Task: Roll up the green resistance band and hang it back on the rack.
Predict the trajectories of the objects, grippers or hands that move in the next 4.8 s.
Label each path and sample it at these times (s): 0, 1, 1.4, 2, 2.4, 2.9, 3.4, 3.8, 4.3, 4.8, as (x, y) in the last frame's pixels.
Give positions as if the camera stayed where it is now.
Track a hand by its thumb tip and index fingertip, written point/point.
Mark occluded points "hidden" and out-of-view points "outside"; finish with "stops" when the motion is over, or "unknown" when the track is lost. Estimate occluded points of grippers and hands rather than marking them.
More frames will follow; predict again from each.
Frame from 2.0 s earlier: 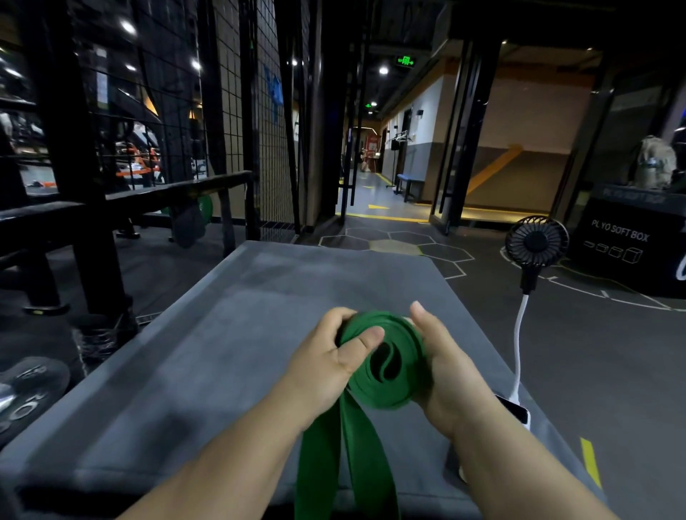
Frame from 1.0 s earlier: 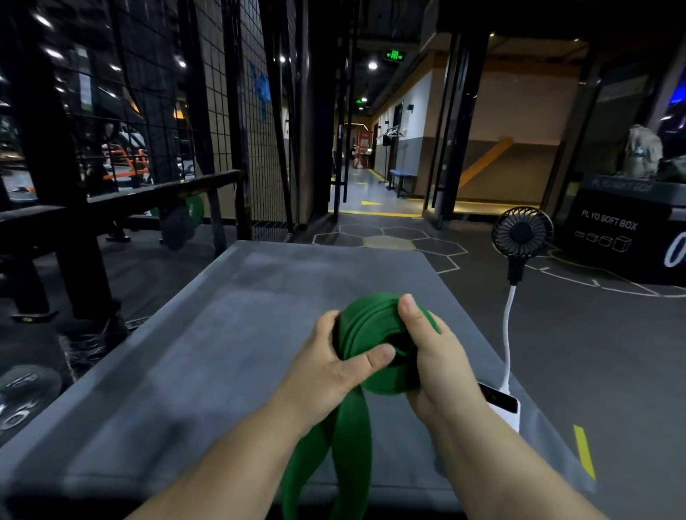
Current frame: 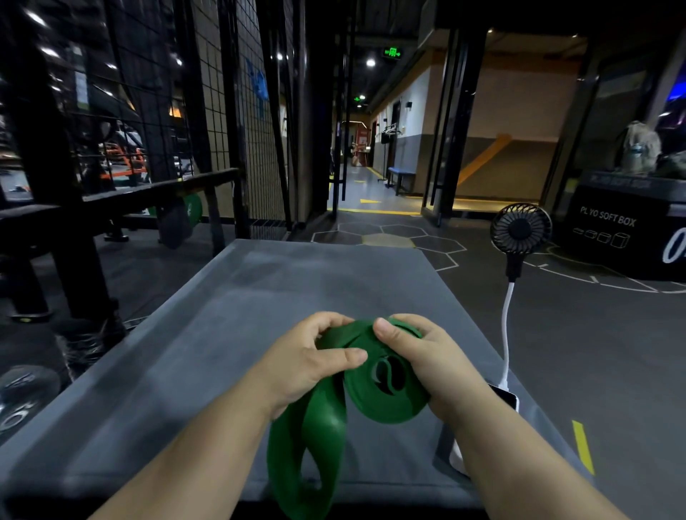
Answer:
bright green resistance band: (382, 372) (378, 386) (361, 380) (388, 363) (407, 340) (406, 349) (418, 349) (403, 356) (395, 350) (372, 364)
left hand: (371, 360)/(361, 331) (393, 360)/(345, 325) (380, 377)/(361, 338) (372, 335)/(339, 341) (332, 328)/(310, 324) (320, 328)/(321, 334) (314, 312)/(329, 352) (361, 327)/(353, 310) (399, 362)/(374, 331) (368, 327)/(347, 319)
right hand: (371, 329)/(370, 333) (363, 338)/(363, 346) (363, 325)/(356, 343) (375, 327)/(392, 324) (424, 303)/(429, 308) (418, 308)/(420, 318) (432, 302)/(424, 316) (404, 317)/(409, 311) (422, 305)/(399, 315) (367, 328)/(366, 322)

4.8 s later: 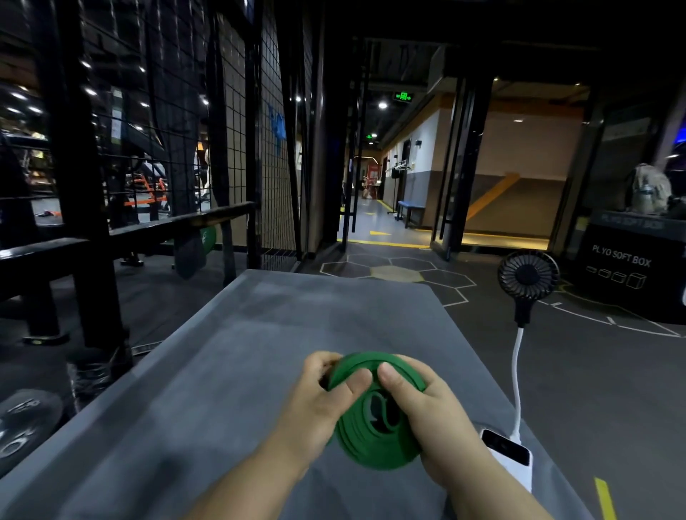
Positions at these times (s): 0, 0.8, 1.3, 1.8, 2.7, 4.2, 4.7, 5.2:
bright green resistance band: (377, 411) (306, 387) (7, 274) outside outside outside outside outside
left hand: (375, 372)/(354, 361) (257, 349)/(277, 366) (1, 280)/outside outside outside outside outside outside
right hand: (374, 373)/(372, 365) (302, 343)/(331, 345) outside/(51, 227) outside outside outside outside outside

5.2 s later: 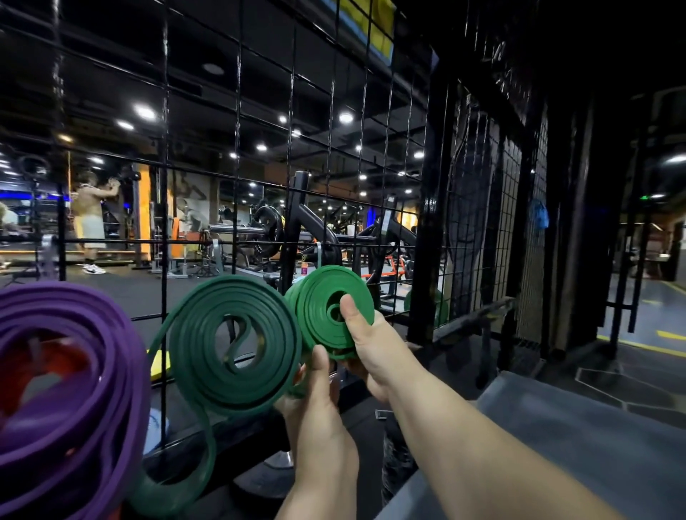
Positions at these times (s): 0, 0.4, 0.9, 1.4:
left hand: (325, 335)/(303, 351) (317, 338)/(300, 357) (314, 350)/(308, 362) (311, 349)/(309, 360)
right hand: (339, 297)/(332, 303) (329, 299)/(333, 305) (332, 288)/(326, 293) (322, 290)/(320, 291)

